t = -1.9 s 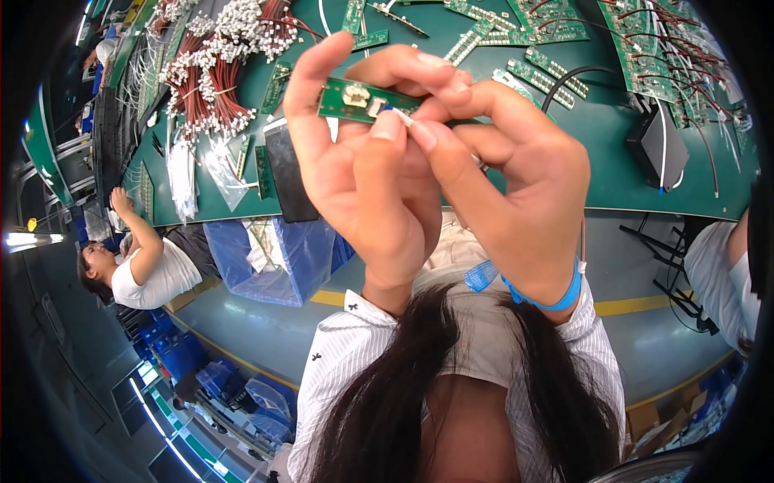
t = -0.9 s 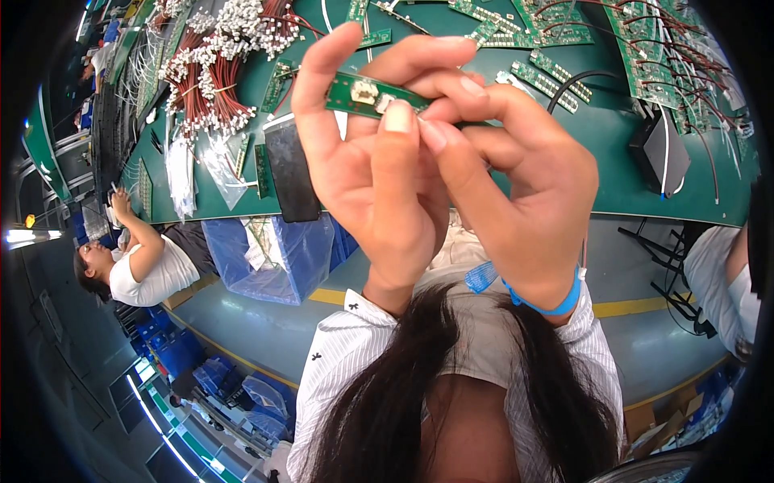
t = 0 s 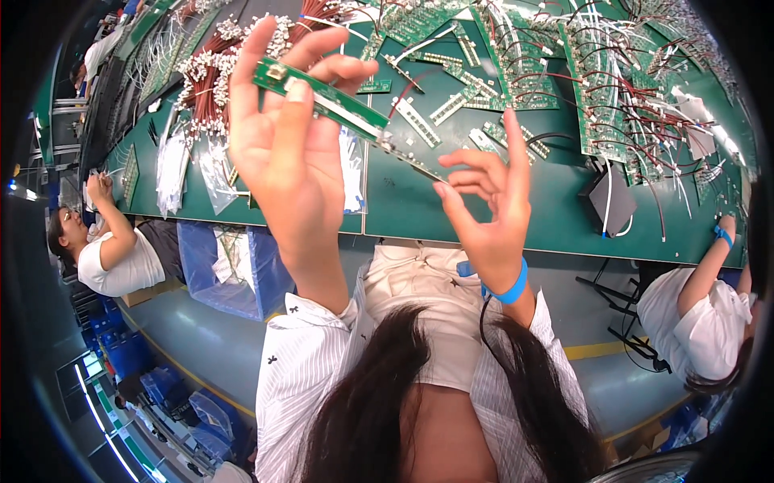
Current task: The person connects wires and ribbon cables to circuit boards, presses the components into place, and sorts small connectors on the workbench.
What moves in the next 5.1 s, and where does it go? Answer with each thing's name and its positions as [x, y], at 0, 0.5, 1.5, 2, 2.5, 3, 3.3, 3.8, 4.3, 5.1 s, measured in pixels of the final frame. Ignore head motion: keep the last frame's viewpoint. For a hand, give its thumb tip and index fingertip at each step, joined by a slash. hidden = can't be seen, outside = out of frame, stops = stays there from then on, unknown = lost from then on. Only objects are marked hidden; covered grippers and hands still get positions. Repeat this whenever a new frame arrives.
narrow green button circuit board: [321, 99] [340, 112] [354, 123] [363, 132] [364, 136] hidden hidden hidden hidden hidden
green circuit board with red wire and white ribbon cable: [409, 158] [400, 202] [395, 283] [435, 181] [481, 130] hidden hidden hidden hidden hidden
left hand: [299, 81]/[269, 23] [308, 95]/[313, 23] [360, 114]/[373, 71] [367, 135]/[371, 80] [367, 138]/[368, 82] [423, 161]/[410, 113] [432, 162]/[414, 111] [445, 162]/[416, 112] [449, 169]/[426, 121] [449, 181]/[436, 129]
right hand: [447, 186]/[484, 120] [429, 164]/[437, 114] [445, 213]/[406, 198] [430, 150]/[442, 141] [419, 160]/[417, 142] [443, 149]/[439, 139] [444, 146]/[436, 135] [458, 148]/[450, 136] [471, 152]/[463, 139] [481, 160]/[476, 148]

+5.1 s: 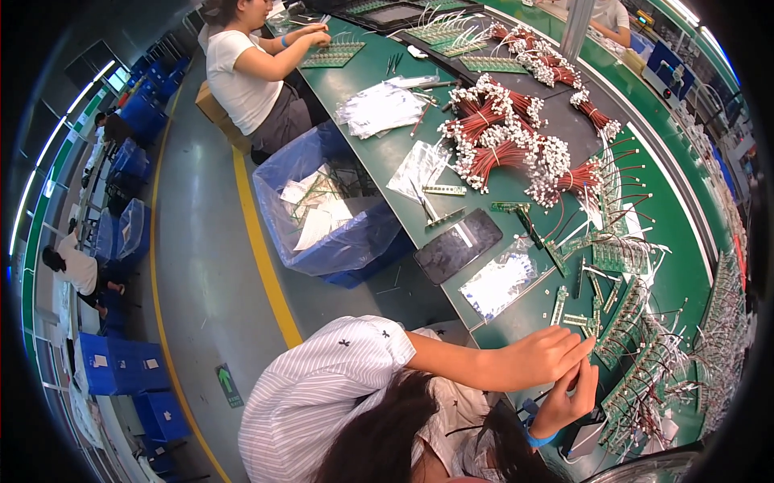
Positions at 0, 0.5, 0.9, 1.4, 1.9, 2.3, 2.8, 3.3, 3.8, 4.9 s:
narrow green button circuit board: hidden [551, 351] [550, 350] [549, 347] [546, 350] [562, 345] [558, 324] [575, 297] [573, 288] [544, 350]
green circuit board with red wire and white ribbon cable: hidden [557, 362] [555, 359] [551, 359] [549, 362] [555, 352] [564, 338] [558, 346] [547, 361] [561, 368]
left hand: [560, 360]/[589, 337] outside outside outside [430, 418]/[548, 456] [558, 352]/[582, 308] [548, 334]/[560, 322] [551, 290]/[557, 305] [552, 292]/[563, 302] [558, 359]/[564, 351]
right hand: [575, 364]/[581, 357] [581, 362]/[584, 356] [580, 360]/[583, 354] [578, 359]/[580, 351] [576, 360]/[578, 352] [583, 360]/[589, 353] [581, 343]/[582, 330] [551, 349]/[574, 328] [548, 370]/[560, 357] [547, 370]/[565, 354]

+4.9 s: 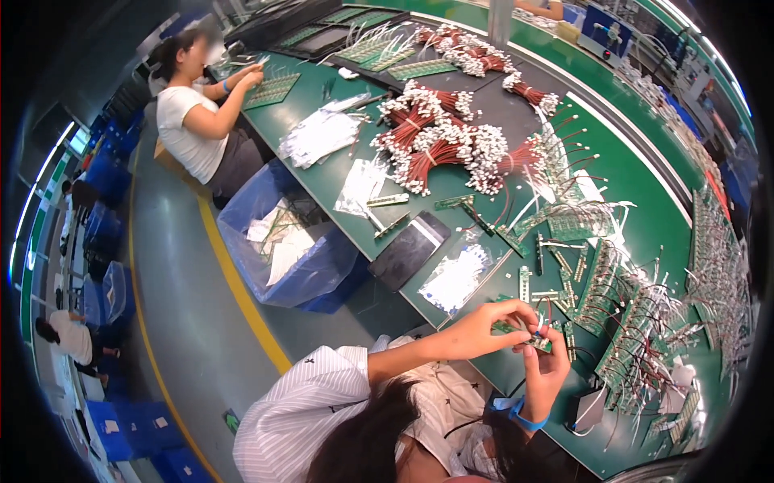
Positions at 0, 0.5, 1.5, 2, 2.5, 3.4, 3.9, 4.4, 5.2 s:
narrow green button circuit board: [514, 328] [562, 332] hidden hidden hidden hidden hidden hidden hidden
green circuit board with red wire and white ribbon cable: [537, 343] [553, 345] hidden hidden hidden hidden hidden hidden hidden
left hand: [529, 335]/[536, 325] [523, 316]/[534, 306] [474, 289]/[482, 286] [422, 333]/[433, 337] unknown
right hand: [524, 348]/[538, 328] [544, 361]/[566, 344] [627, 443]/[625, 442] [557, 481]/[552, 473] [482, 388]/[483, 384] [499, 257]/[499, 254] [491, 371]/[494, 369] [524, 351]/[527, 349] [523, 446]/[529, 441]

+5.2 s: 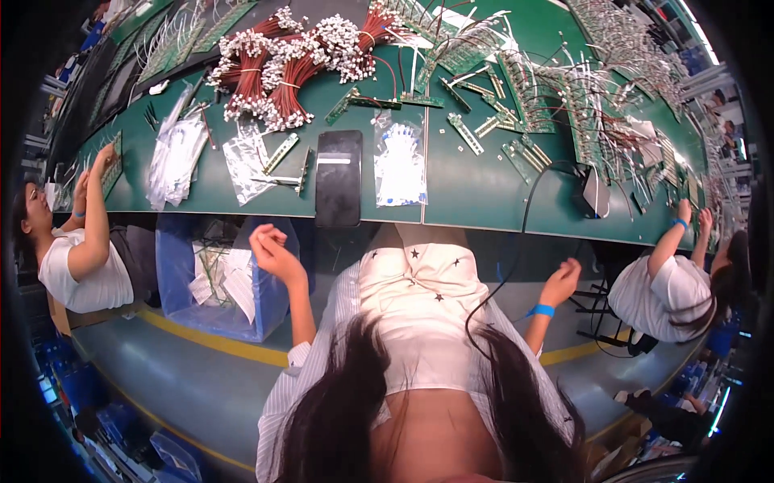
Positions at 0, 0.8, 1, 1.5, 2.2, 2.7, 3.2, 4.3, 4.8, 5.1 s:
green circuit board with red wire and white ribbon cable: [304, 173] [304, 173] [304, 173] [304, 173] [304, 173] [304, 173] [304, 173] [430, 184] [349, 193] [353, 192]
left hand: [262, 231]/[272, 225] [274, 173]/[284, 169] [274, 176]/[285, 172] [260, 187]/[271, 181] [263, 187]/[272, 182] [263, 189]/[273, 184] [301, 193]/[290, 186] [419, 193]/[395, 150] [356, 174]/[351, 153] [355, 163]/[370, 146]
right hand: [564, 264]/[565, 257] [493, 175]/[490, 180] [497, 177]/[490, 183] [542, 171]/[475, 149] [530, 141]/[463, 116] [472, 141]/[460, 153] [516, 166]/[512, 171] [457, 182]/[450, 159] [475, 166]/[473, 154] [474, 153]/[482, 144]

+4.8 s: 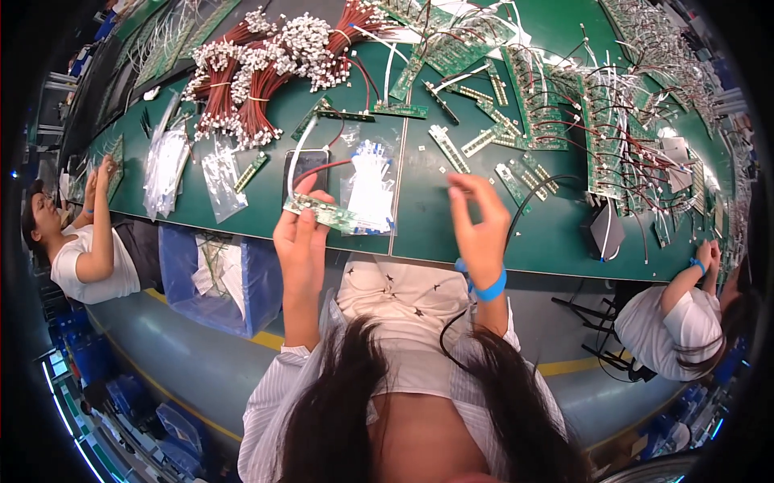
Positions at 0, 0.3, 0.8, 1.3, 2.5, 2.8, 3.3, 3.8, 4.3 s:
green circuit board with red wire and white ribbon cable: [321, 214] [326, 212] [285, 34] [372, 152] [385, 200] [385, 228] [303, 190] [379, 180] [410, 199]
narrow green button circuit board: [449, 149] [448, 149] [457, 142] [409, 179] hidden hidden hidden [385, 242] [404, 256]
left hand: [309, 208]/[313, 178] [310, 194]/[334, 169] [256, 30]/[263, 1] [387, 161]/[381, 120] [408, 209]/[386, 168] [395, 222]/[375, 198] [321, 178]/[313, 170] [375, 178]/[398, 177] [423, 204]/[428, 196]
right hand: [452, 195]/[451, 180] [461, 173]/[471, 163] [470, 160]/[472, 155] [440, 195]/[422, 192] [415, 221]/[421, 200] [402, 232]/[408, 217] [439, 216]/[443, 212] [428, 208]/[427, 188] [430, 214]/[427, 196]

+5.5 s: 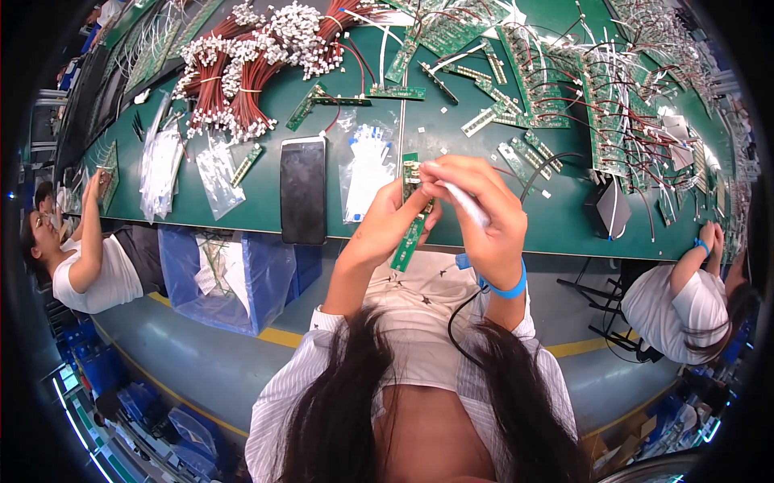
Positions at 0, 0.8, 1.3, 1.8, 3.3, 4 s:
green circuit board with red wire and white ribbon cable: [411, 176] [471, 148] hidden hidden hidden hidden
narrow green button circuit board: [409, 239] [392, 230] [367, 181] [378, 184] [356, 173] hidden
left hand: [432, 184]/[438, 195] [410, 178]/[432, 181] [353, 148]/[393, 124] [386, 179]/[389, 128] [340, 163]/[370, 119] unknown
right hand: [449, 188]/[438, 169] [531, 126]/[510, 109] [446, 169]/[440, 171] [441, 194]/[438, 200] [442, 215]/[431, 231] [406, 206]/[403, 208]

